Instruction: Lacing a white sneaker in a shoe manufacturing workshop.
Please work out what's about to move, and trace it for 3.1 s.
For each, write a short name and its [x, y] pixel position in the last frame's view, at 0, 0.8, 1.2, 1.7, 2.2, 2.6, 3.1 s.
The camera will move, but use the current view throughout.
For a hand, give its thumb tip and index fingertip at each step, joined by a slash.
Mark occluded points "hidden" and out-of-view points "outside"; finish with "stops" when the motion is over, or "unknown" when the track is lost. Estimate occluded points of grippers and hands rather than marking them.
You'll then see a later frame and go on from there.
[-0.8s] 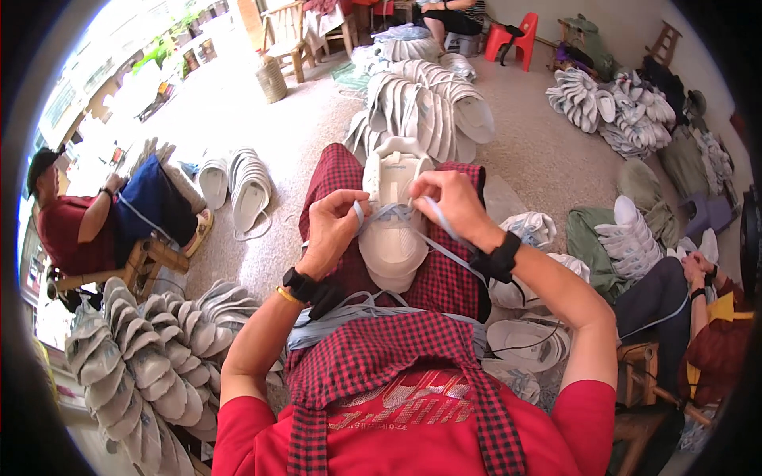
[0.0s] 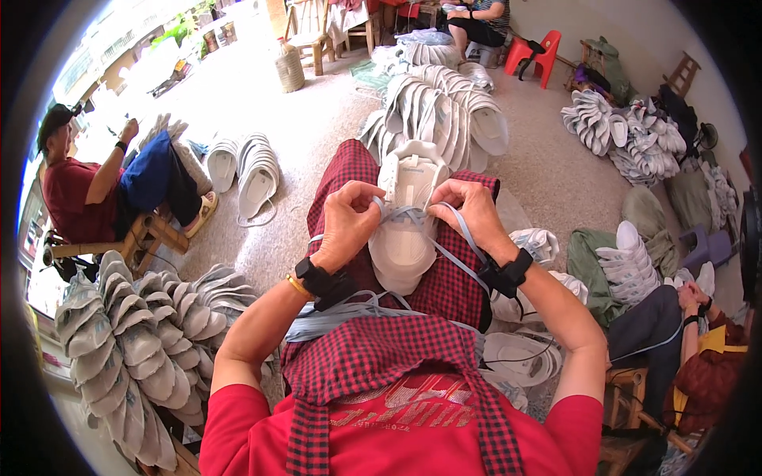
left hand: [377, 202]/[382, 197] [391, 196]/[396, 195] [389, 199]/[384, 193] [392, 208]/[385, 195] [429, 152]/[431, 169] [426, 148]/[433, 166] [213, 138]/[221, 130]
right hand: [432, 209]/[436, 203] [430, 203]/[429, 197] [432, 205]/[432, 200] [433, 142]/[424, 154] [435, 148]/[430, 158] [430, 192]/[426, 194] [612, 164]/[608, 166]

